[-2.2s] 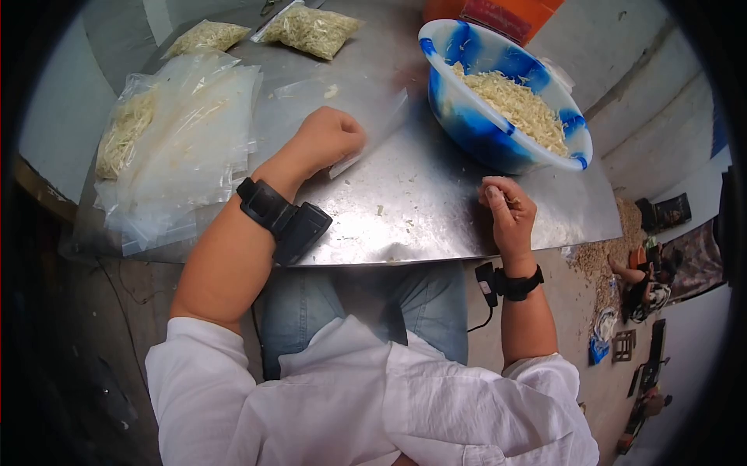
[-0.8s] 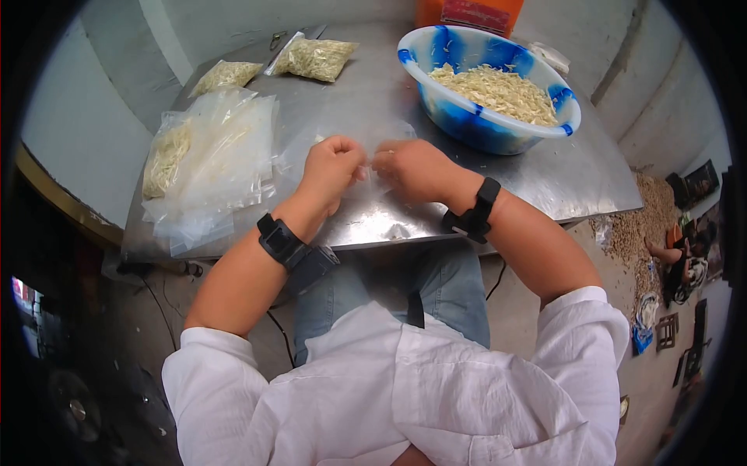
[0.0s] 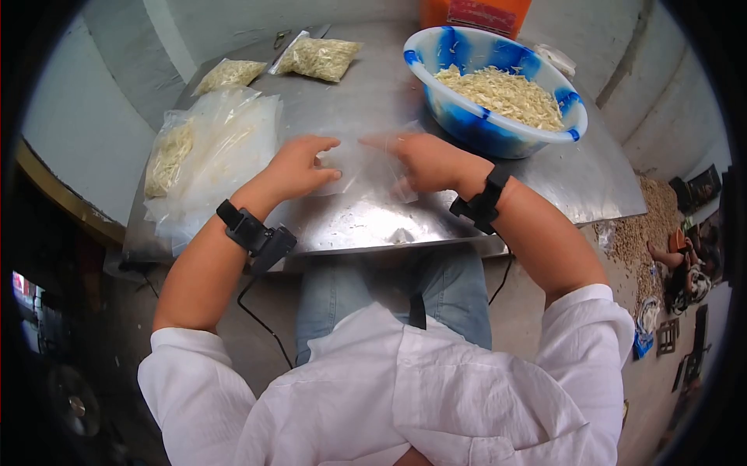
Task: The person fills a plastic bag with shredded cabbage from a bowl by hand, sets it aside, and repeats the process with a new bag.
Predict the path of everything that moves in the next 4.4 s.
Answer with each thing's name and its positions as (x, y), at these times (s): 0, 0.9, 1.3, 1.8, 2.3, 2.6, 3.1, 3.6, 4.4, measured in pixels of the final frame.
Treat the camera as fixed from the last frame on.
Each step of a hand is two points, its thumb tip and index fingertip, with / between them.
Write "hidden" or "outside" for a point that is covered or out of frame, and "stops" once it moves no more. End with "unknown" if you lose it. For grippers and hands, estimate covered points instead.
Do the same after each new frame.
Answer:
clear plastic zip bag: (356, 163) (365, 174) (370, 172) (364, 180) (376, 173) (368, 161) (367, 168) (371, 151) (370, 141)
left hand: (337, 173)/(335, 134) (320, 192)/(322, 161) (314, 183)/(316, 165) (311, 159)/(318, 142) (338, 166)/(337, 160) (324, 151)/(325, 146) (335, 153)/(338, 141) (335, 141)/(335, 138) (333, 140)/(333, 138)
right hand: (397, 185)/(366, 141) (404, 199)/(383, 149) (405, 193)/(384, 142) (400, 206)/(381, 164) (408, 195)/(393, 169) (431, 168)/(426, 161) (409, 171)/(394, 136) (484, 59)/(483, 56) (466, 57)/(462, 51)

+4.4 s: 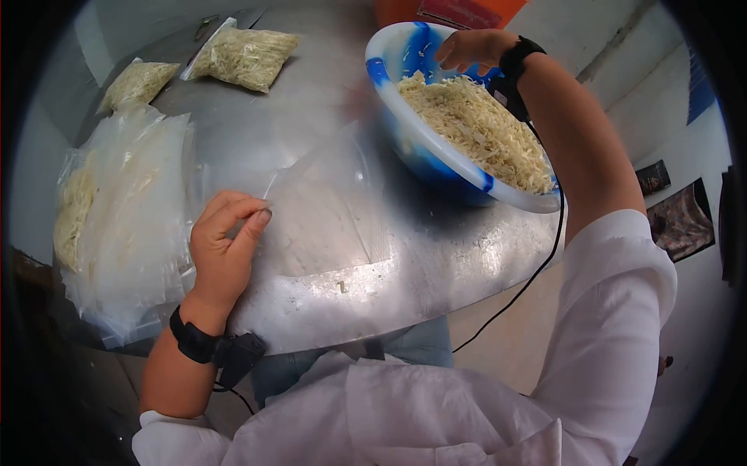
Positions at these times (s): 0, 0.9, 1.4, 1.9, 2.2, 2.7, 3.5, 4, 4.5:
clear plastic zip bag: (317, 212) (300, 215) (313, 212) (313, 213) (312, 211) (309, 218) (317, 251) (323, 255) (316, 255)
left hand: (263, 214)/(263, 209) (259, 210)/(258, 206) (262, 216)/(263, 209) (262, 216)/(265, 210) (262, 215)/(263, 209) (262, 218)/(263, 210) (270, 256)/(271, 250) (278, 269)/(277, 260) (271, 265)/(270, 254)
right hand: (447, 69)/(439, 58) (459, 153)/(439, 128) (498, 113)/(489, 97) (474, 141)/(466, 115) (522, 185)/(508, 139) (516, 193)/(491, 149) (538, 138)/(533, 106) (522, 177)/(496, 116) (512, 141)/(519, 133)

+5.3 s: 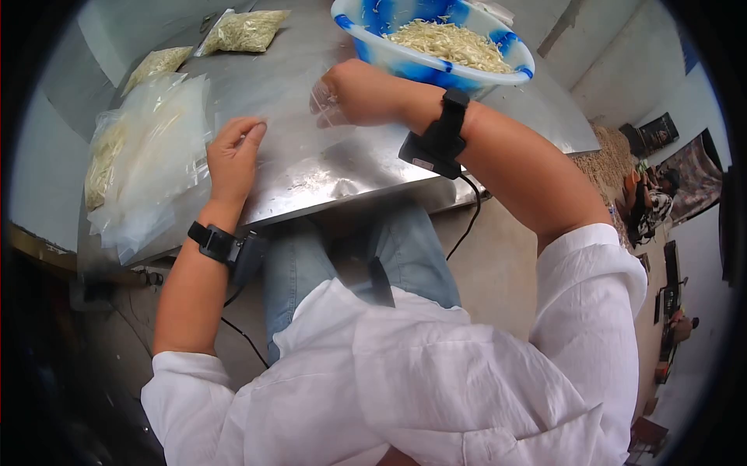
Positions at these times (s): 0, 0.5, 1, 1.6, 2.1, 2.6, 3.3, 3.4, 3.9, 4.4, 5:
clear plastic zip bag: (294, 126) (305, 122) (307, 114) (307, 115) (304, 113) (305, 109) (298, 111) (298, 112) (289, 121) (290, 110) (302, 96)
handful of shredded cabbage: hidden hidden hidden (458, 53) (455, 17) outside (354, 59) (347, 62) (308, 111) (301, 97) (300, 81)
left hand: (262, 127)/(262, 124) (262, 127)/(261, 126) (268, 122)/(268, 120) (270, 122)/(270, 120) (270, 123)/(270, 120) (267, 122)/(268, 120) (264, 120)/(267, 117) (264, 119)/(267, 117) (264, 118)/(263, 109) (317, 129)/(278, 139) (303, 119)/(296, 131)
right hand: (325, 120)/(322, 106) (364, 110)/(355, 100) (454, 78)/(432, 45) (464, 67)/(450, 47) (463, 33)/(451, 11) (461, 9)/outside (370, 78)/(341, 64) (364, 83)/(335, 70) (325, 119)/(306, 104) (301, 116)/(298, 108) (298, 96)/(299, 91)

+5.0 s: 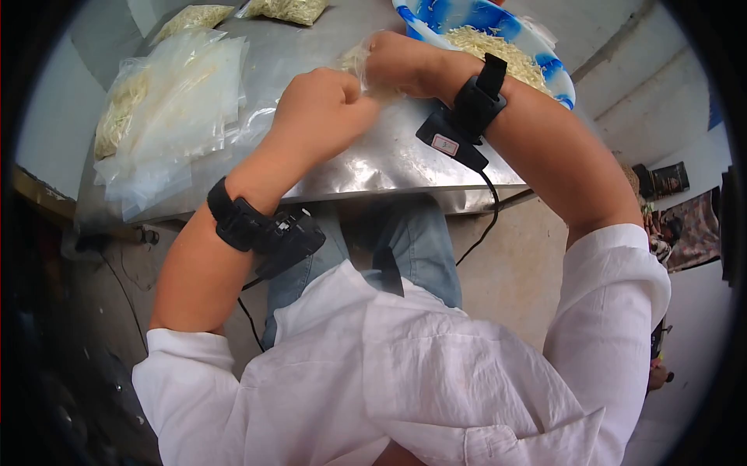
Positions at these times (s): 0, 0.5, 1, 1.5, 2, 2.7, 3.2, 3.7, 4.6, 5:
clear plastic zip bag: (360, 79) (320, 53) (350, 67) (370, 71) (366, 57) (349, 55) (320, 38) (331, 41) (318, 22) (326, 50)
handful of shredded cabbage: (357, 63) (300, 90) (326, 107) (342, 99) (350, 66) (330, 89) (320, 80) (325, 79) (326, 75) (309, 92)
left hand: (361, 104)/(348, 114) outside (332, 13)/(334, 13) (361, 31)/(358, 34) (338, 26)/(348, 30) (320, 13)/(332, 16) outside outside outside outside
right hand: (353, 78)/(352, 73) outside outside (499, 36)/(498, 31) (470, 33)/(477, 30) (462, 52)/(439, 38) (463, 38)/(444, 21) (448, 65)/(429, 55) (515, 98)/(488, 67) (521, 94)/(497, 68)

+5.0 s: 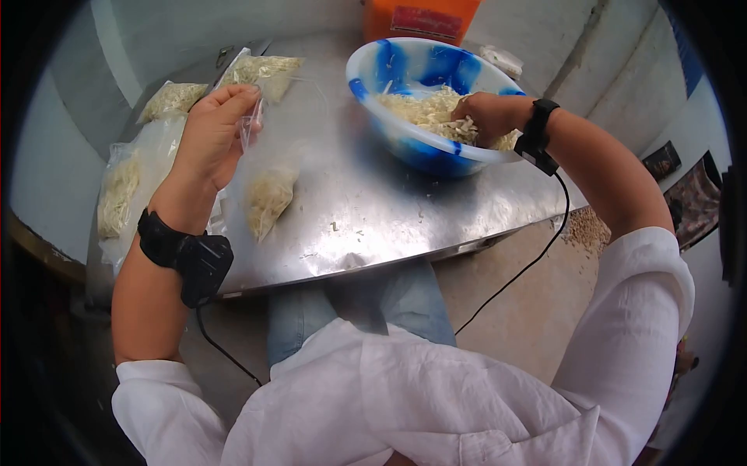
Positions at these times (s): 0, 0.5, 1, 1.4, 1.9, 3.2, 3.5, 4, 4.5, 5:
clear plastic zip bag: (278, 157) (301, 157) (290, 163) (293, 144) (321, 145) (317, 160) (311, 161) (308, 154) (277, 143) (259, 172)
handful of shredded cabbage: (270, 200) (280, 202) (279, 206) (289, 197) (317, 188) (313, 192) (309, 194) (302, 195) hidden hidden
handful of shredded cabbage: (455, 123) (469, 64) (467, 77) (482, 58) (437, 2) (322, 101) (320, 106) (313, 135) hidden hidden
left hand: (252, 85)/(256, 90) (315, 89)/(313, 84) (291, 85)/(280, 86) (277, 64)/(273, 76) (311, 60)/(308, 71) (319, 61)/(315, 76) (309, 77)/(305, 84) (287, 82)/(287, 88) (236, 47)/(239, 55) (262, 118)/(263, 119)
right hand: (482, 145)/(456, 121) (479, 87)/(462, 63) (486, 94)/(466, 71) (486, 69)/(472, 51) outside (325, 125)/(316, 111) (328, 119)/(319, 111) (335, 133)/(308, 102) (282, 107)/(259, 81) (299, 160)/(290, 146)

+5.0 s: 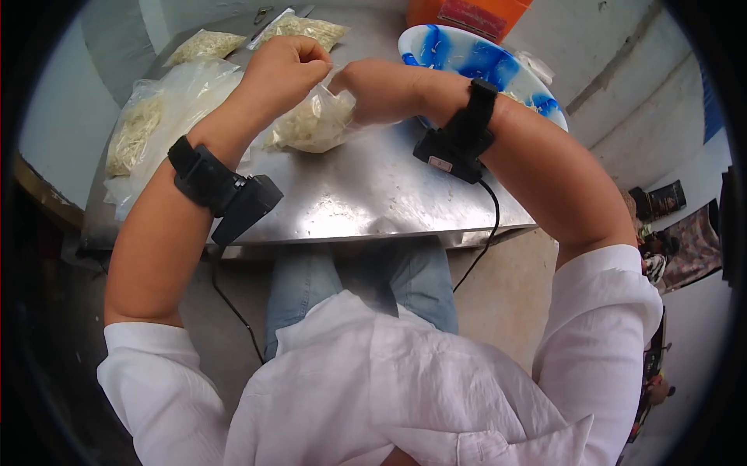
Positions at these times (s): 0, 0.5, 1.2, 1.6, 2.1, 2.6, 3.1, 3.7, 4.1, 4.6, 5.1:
clear plastic zip bag: (309, 119) (372, 113) (385, 105) (383, 105) (374, 105) (375, 105) (375, 107) (362, 106) (378, 122) (383, 126) (375, 124)
handful of shredded cabbage: hidden hidden hidden hidden hidden hidden (515, 123) (527, 77) (532, 58) (529, 34) (445, 5)
left hand: (327, 65)/(325, 68) (380, 72)/(376, 77) (358, 73)/(364, 74) (358, 73)/(363, 76) (354, 77)/(360, 78) (357, 78)/(361, 77) (359, 74)/(362, 77) (356, 31)/(357, 37) (355, 34)/(352, 41) (372, 42)/(370, 50) (379, 42)/(375, 47)
right hand: (352, 115)/(342, 101) (460, 53)/(453, 48) (469, 87)/(473, 89) (465, 123)/(451, 107) (513, 139)/(511, 119) (512, 148)/(496, 119) (521, 139)/(510, 115) (529, 91)/(524, 72) (534, 75)/(528, 55) (529, 48)/(518, 26) (456, 14)/outside

